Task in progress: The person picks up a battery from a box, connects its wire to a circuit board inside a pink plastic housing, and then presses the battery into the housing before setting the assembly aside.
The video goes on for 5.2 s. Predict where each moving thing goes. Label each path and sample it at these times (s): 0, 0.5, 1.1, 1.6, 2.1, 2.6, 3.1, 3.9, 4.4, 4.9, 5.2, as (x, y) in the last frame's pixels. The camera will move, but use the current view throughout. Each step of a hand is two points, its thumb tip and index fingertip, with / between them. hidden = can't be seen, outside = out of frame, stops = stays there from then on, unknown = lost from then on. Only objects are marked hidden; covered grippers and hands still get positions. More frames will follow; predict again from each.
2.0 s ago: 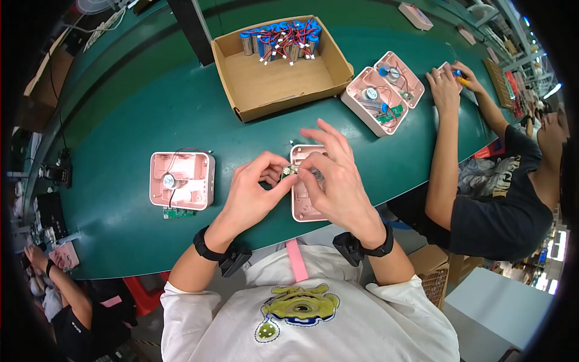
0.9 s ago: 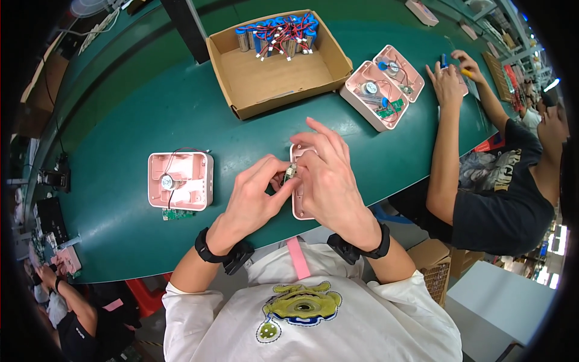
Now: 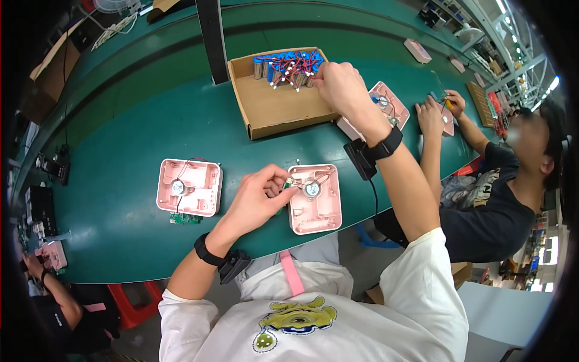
pink plastic housing: (315, 199) (315, 199) (315, 199) (315, 199) (315, 199) (315, 199) (315, 199) (329, 181) (355, 138) (357, 142) (357, 142)
pink plastic housing: (189, 187) (189, 187) (189, 187) (189, 187) (189, 187) (189, 187) (189, 187) (189, 187) (189, 187) (245, 201) (284, 192)
blue battery with wire: hidden (322, 100) (333, 144) (314, 177) (314, 177) (314, 174) (310, 175) (312, 165) (338, 126) stops
green circuit board: (289, 184) (287, 185) (283, 189) (290, 197) (290, 193) (289, 189) (289, 190) (307, 201) (338, 153) (345, 158) (345, 158)
green circuit board: (185, 219) (185, 219) (185, 219) (185, 219) (185, 219) (185, 219) (185, 219) (185, 219) (185, 219) (217, 217) (253, 195)
left hand: (294, 192)/(287, 182) (293, 193)/(288, 183) (291, 193)/(285, 184) (295, 202)/(290, 193) (298, 195)/(292, 185) (291, 193)/(286, 186) (289, 194)/(287, 188) (296, 197)/(297, 187) (165, 182)/(157, 170) (214, 175)/(213, 171) (259, 161)/(256, 157)
right hand: (317, 83)/(324, 82) (334, 75)/(336, 78) (347, 94)/(337, 89) (322, 142)/(317, 139) (312, 167)/(313, 163) (303, 191)/(306, 190) (299, 195)/(302, 194) (313, 213)/(323, 165) (348, 164)/(352, 124) (279, 179)/(271, 150) (311, 198)/(301, 179)

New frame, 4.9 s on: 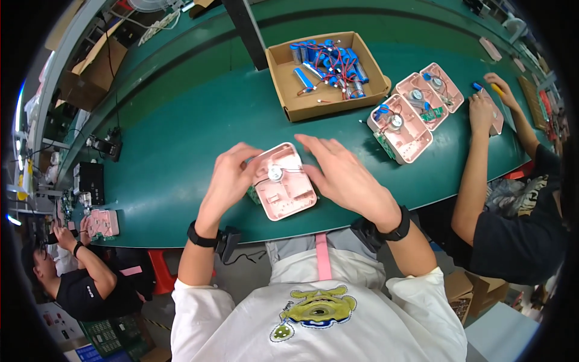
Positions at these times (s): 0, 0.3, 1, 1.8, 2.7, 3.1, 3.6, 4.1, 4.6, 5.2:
pink plastic housing: (282, 181) (320, 175) (329, 181) stops
green circuit board: (253, 194) (290, 176) (297, 178) (299, 178) (308, 174) (304, 178) (307, 174) (306, 164) hidden hidden
left hand: (256, 155)/(257, 152) (299, 144)/(298, 140) (304, 177)/(299, 167) (307, 175)/(300, 168) (308, 178)/(305, 167) (305, 179)/(305, 169) (303, 177)/(305, 167) (306, 172)/(307, 160) (322, 173)/(317, 164) (319, 174)/(319, 165)
right hand: (314, 162)/(305, 133) (346, 184)/(339, 164) (351, 146)/(344, 140) (317, 201)/(319, 204) (321, 172)/(325, 170) (321, 172)/(324, 171) (324, 172)/(326, 165) (308, 90)/(299, 83) (329, 72)/(337, 76) (324, 83)/(336, 91)

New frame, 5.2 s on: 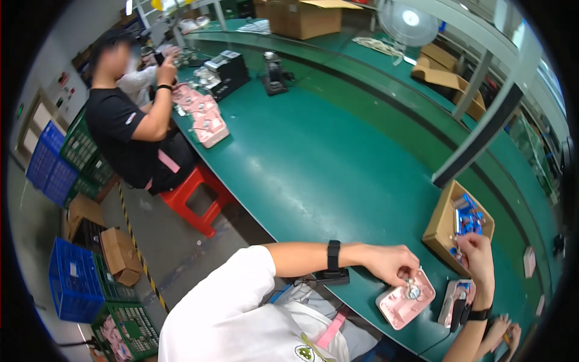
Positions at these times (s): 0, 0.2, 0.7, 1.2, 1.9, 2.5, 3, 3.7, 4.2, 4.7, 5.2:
pink plastic housing: (406, 298) (406, 298) (406, 298) (406, 298) (406, 298) (406, 298) (406, 298) (409, 292) (435, 299) (456, 305) (464, 301)
blue battery with wire: hidden (453, 243) (460, 248) (459, 270) (438, 281) hidden hidden (415, 290) (441, 297) (460, 302) (470, 293)
green circuit board: hidden hidden (400, 276) (397, 274) (401, 269) (404, 272) (405, 276) (392, 300) (419, 315) hidden hidden
left hand: (404, 286)/(409, 281) (401, 281)/(407, 273) (396, 282)/(403, 276) (393, 278)/(399, 272) (398, 275)/(403, 270) (399, 277)/(404, 271) (403, 280)/(406, 275) (386, 299)/(395, 292) (403, 260)/(404, 261) (400, 272)/(398, 274) (409, 267)/(409, 267)
right hand: (459, 238)/(459, 250) (459, 233)/(457, 240) (475, 236)/(469, 235) (482, 251)/(474, 246) (452, 270)/(445, 269) (413, 281)/(414, 281) (414, 283)/(413, 284) (373, 307)/(406, 296) (414, 314)/(426, 311) (438, 320)/(462, 308) (412, 306)/(423, 300)

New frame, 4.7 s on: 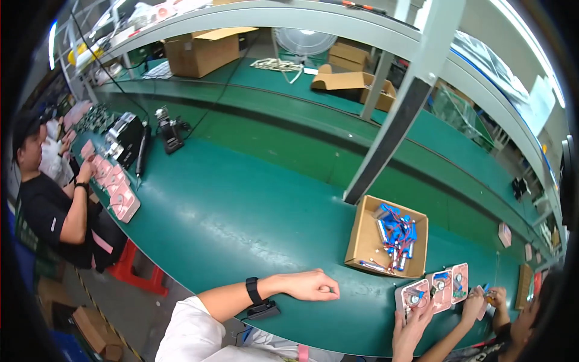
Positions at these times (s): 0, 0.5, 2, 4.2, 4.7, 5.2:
pink plastic housing: hidden hidden (169, 206) (348, 322) (353, 327) (326, 316)
pink plastic housing: hidden hidden (147, 201) (275, 263) (304, 289) (280, 267)
pink plastic housing: hidden hidden hidden (289, 260) (295, 273) (295, 273)
green circuit board: hidden hidden (174, 226) (307, 328) (319, 338) (289, 325)
left hand: (335, 296)/(334, 297) (342, 289)/(343, 288) (119, 230)/(118, 221) (272, 247)/(278, 241) (296, 314)/(316, 299) (273, 297)/(293, 286)
right hand: (401, 317)/(422, 301) (361, 320)/(372, 310) (199, 243)/(187, 193) (334, 338)/(368, 308) (334, 348)/(372, 310) (310, 335)/(343, 304)

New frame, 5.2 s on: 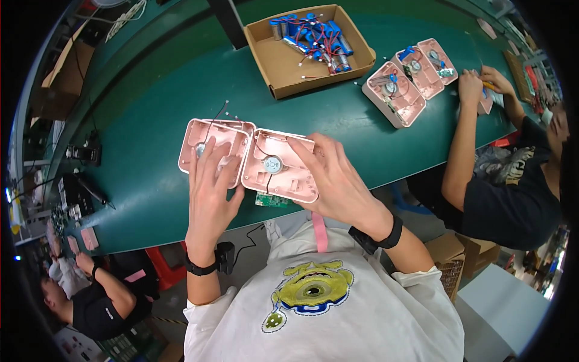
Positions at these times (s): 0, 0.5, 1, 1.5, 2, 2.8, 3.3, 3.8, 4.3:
pink plastic housing: (280, 166) (358, 143) (355, 149) stops
pink plastic housing: hidden (283, 162) (270, 167) (260, 167) stops
green circuit board: (272, 200) (334, 165) (326, 163) (327, 158) (322, 143) (325, 147) (331, 147) (332, 145) (323, 138)
left hand: (237, 184)/(238, 159) (290, 196)/(297, 182) (303, 189)/(306, 177) (333, 163)/(327, 146) (331, 147)/(324, 134) (330, 152)/(324, 139) (333, 153)/(330, 141) (332, 150)/(331, 140) (325, 142)/(323, 131)
right hand: (302, 196)/(297, 140) (353, 180)/(388, 129) (362, 169)/(393, 129) (354, 111)/(352, 97) (377, 128)/(370, 121) (345, 146)/(348, 144) (346, 148)/(349, 146) (347, 143)/(347, 140) (337, 60)/(326, 56)

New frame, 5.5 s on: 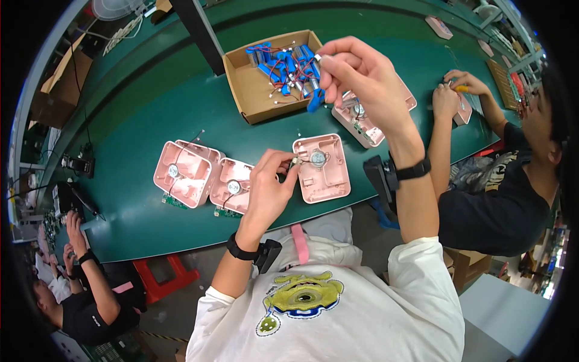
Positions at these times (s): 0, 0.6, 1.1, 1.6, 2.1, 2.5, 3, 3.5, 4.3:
blue battery with wire: (316, 100) (313, 146) (308, 146) (306, 149) (306, 149) (306, 149) (305, 151) (312, 153) (313, 157)
green circuit board: (293, 162) (296, 167) (297, 164) (298, 165) (298, 165) (298, 166) (299, 166) (307, 184) (313, 182)
left hand: (297, 168)/(293, 157) (299, 171)/(297, 161) (297, 170)/(294, 161) (296, 170)/(294, 163) (297, 169)/(294, 163) (296, 170)/(295, 163) (297, 171)/(297, 164) (304, 169)/(298, 165) (303, 174)/(297, 175)
right hand: (326, 61)/(319, 58) (316, 122)/(314, 119) (312, 166)/(312, 163) (310, 169)/(313, 167) (311, 169)/(314, 166) (310, 169)/(314, 167) (309, 166)/(312, 166) (324, 193)/(342, 154) (321, 168)/(331, 161)

